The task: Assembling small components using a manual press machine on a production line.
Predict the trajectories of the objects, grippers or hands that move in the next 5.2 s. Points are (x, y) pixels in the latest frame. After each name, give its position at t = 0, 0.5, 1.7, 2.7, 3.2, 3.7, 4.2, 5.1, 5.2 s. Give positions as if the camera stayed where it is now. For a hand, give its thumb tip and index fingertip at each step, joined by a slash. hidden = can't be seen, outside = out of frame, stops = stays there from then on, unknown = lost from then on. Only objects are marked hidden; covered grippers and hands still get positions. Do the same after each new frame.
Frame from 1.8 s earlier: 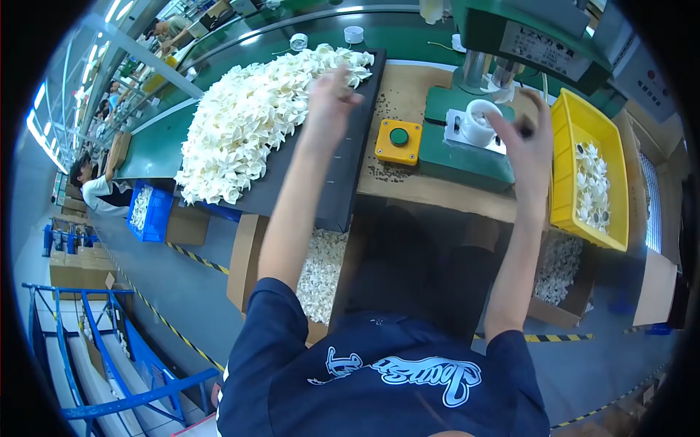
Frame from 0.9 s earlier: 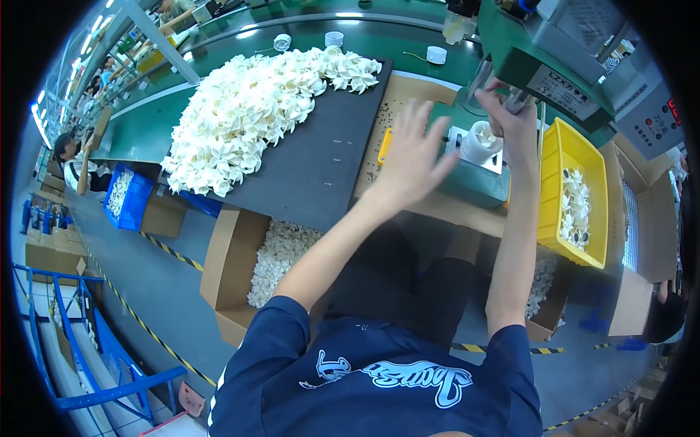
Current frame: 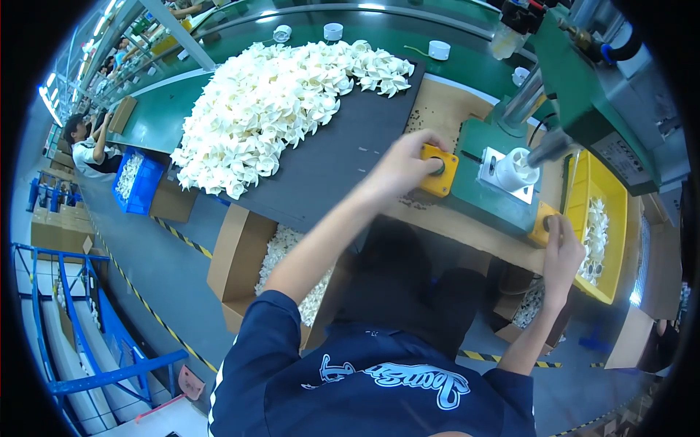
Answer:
white plastic impeller: (525, 163) (562, 159) hidden hidden hidden hidden hidden hidden hidden
white plastic impeller: hidden hidden (365, 97) (365, 97) (365, 97) (365, 97) (360, 88) (457, 127) (471, 134)
left hand: (436, 164)/(442, 152) (324, 84)/(316, 71) (544, 184)/(531, 166) (543, 192)/(546, 153) (470, 174)/(465, 144) (436, 164)/(439, 151) (369, 106)/(367, 98) (537, 177)/(542, 167) (535, 176)/(540, 164)
right hand: (556, 224)/(557, 221) (559, 170)/(565, 154) (591, 226)/(598, 224) (593, 209)/(597, 204) (539, 124)/(535, 116) (548, 233)/(554, 229) (535, 255)/(548, 244) (615, 225)/(625, 234) (602, 212)/(610, 213)

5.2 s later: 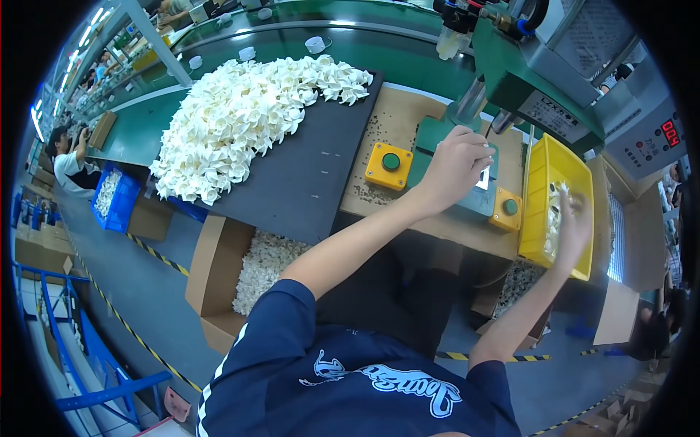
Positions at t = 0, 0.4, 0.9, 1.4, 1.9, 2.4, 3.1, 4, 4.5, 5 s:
white plastic impeller: (425, 133) (478, 158) (474, 154) (474, 154) (494, 125) (561, 219) hidden hidden hidden hidden
white plastic impeller: hidden hidden hidden (299, 110) (321, 105) (425, 124) hidden (479, 155) stops
left hand: (490, 165)/(494, 154) (468, 179)/(476, 161) (395, 168)/(394, 153) (317, 130)/(315, 113) (325, 114)/(324, 104) (440, 140)/(425, 130) (470, 162)/(473, 150) (397, 141)/(394, 141) stops
right hand: (564, 194)/(574, 194) (489, 112)/(490, 101) (505, 221)/(515, 218) (483, 242)/(498, 231) (489, 120)/(508, 104) (562, 223)/(573, 218) (551, 220)/(561, 216) (596, 223)/(593, 220) (594, 222)/(592, 220) (593, 196)/(593, 195)

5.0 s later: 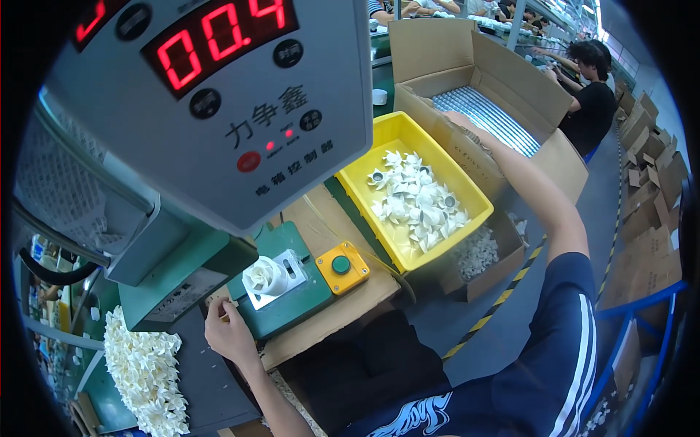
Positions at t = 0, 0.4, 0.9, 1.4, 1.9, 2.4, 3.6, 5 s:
right hand: (429, 120)/(429, 117) (424, 117)/(423, 114) (406, 108)/(405, 104) (406, 108)/(409, 111) (401, 107)/(402, 108) (406, 104)/(406, 105) (407, 89)/(410, 102) (472, 53)/(457, 57)

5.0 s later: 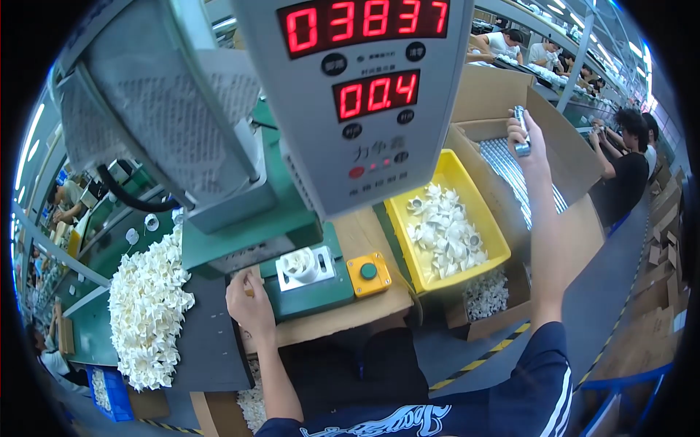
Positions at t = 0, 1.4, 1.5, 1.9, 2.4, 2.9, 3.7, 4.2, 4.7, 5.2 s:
stack of shiny metal rings: (521, 131) (406, 310) (402, 315) (398, 324) (356, 337) (333, 274) (317, 262) (385, 271) (389, 339) (351, 369)
left hand: (247, 274)/(246, 270) (388, 347)/(379, 327) (388, 355)/(378, 333) (323, 346)/(323, 335) (247, 275)/(247, 270) (249, 279)/(251, 276) (244, 277)/(248, 274) (255, 299)/(240, 285) (223, 319)/(213, 306) (194, 308)/(186, 298)
right hand: (526, 110)/(513, 111) (437, 291)/(409, 277) (437, 286)/(410, 274) (411, 288)/(392, 289) (364, 302)/(332, 306) (333, 245)/(313, 253) (312, 230)/(297, 235) (382, 264)/(384, 248) (401, 313)/(382, 306) (349, 367)/(341, 354)

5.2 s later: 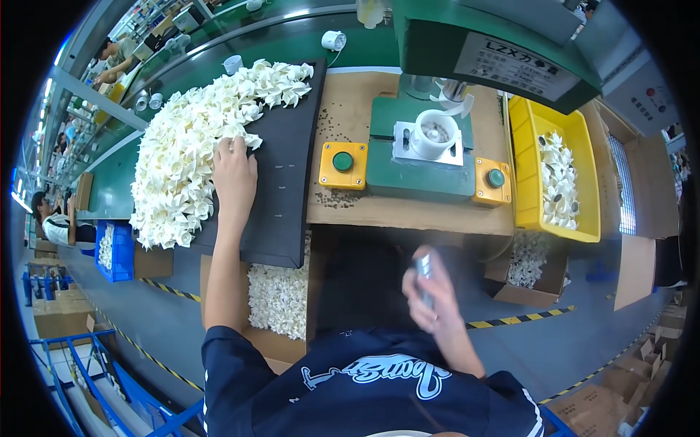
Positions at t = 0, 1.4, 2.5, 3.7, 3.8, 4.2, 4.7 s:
stack of shiny metal rings: (425, 279) (456, 138) hidden (525, 228) (522, 229) (505, 238) (478, 145)
white plastic impeller: (245, 142) (433, 127) (433, 127) hidden hidden hidden hidden
white plastic impeller: hidden (279, 142) (279, 142) hidden hidden (450, 128) (423, 124)
left hand: (249, 157)/(243, 143) (393, 137)/(385, 110) (331, 152)/(324, 138) (459, 121)/(446, 108) (465, 128)/(450, 117) (464, 138)/(447, 109) (417, 174)/(417, 136)
right hand: (426, 277)/(419, 257) (451, 103)/(445, 105) (506, 186)/(506, 180) (554, 201)/(544, 191) (547, 202)/(537, 193) (529, 207)/(518, 198) (472, 121)/(459, 123)

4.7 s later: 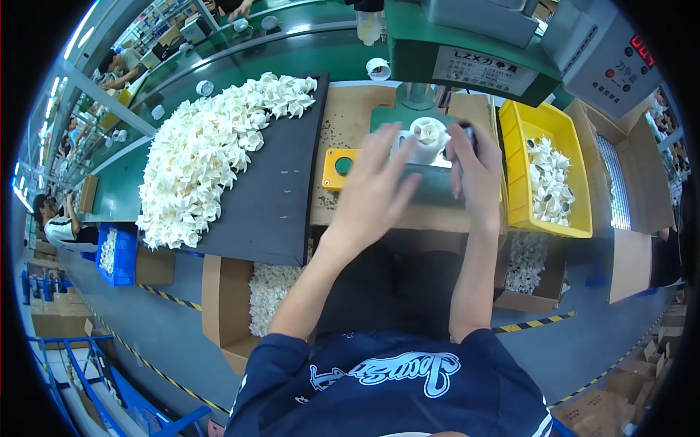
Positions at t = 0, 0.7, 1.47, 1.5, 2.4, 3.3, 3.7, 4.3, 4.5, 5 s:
stack of shiny metal rings: (467, 147) (499, 198) (421, 307) (420, 309) (571, 152) (514, 180) (510, 200) (448, 149) hidden hidden
white plastic impeller: (428, 132) (428, 132) (428, 132) (428, 132) (538, 159) hidden hidden hidden hidden hidden
white plastic impeller: hidden hidden (257, 140) (258, 139) (448, 131) (437, 130) (437, 130) (449, 100) (510, 130) (550, 164)
white plastic impeller: hidden hidden hidden hidden hidden hidden hidden (226, 157) (251, 151) hidden
left hand: (412, 175)/(412, 140) (354, 161)/(351, 151) (256, 150)/(254, 139) (257, 149)/(254, 137) (446, 146)/(449, 123) (354, 162)/(351, 153) (326, 163)/(323, 156) (240, 164)/(238, 148) (259, 157)/(256, 141) (449, 150)/(457, 129)
right hand: (461, 126)/(450, 129) (487, 183)/(494, 184) (424, 285)/(413, 289) (424, 288)/(413, 291) (557, 133)/(561, 145) (489, 167)/(495, 162) (491, 191)/(494, 186) (431, 108)/(437, 91) (489, 126)/(500, 112) (542, 151)/(552, 143)

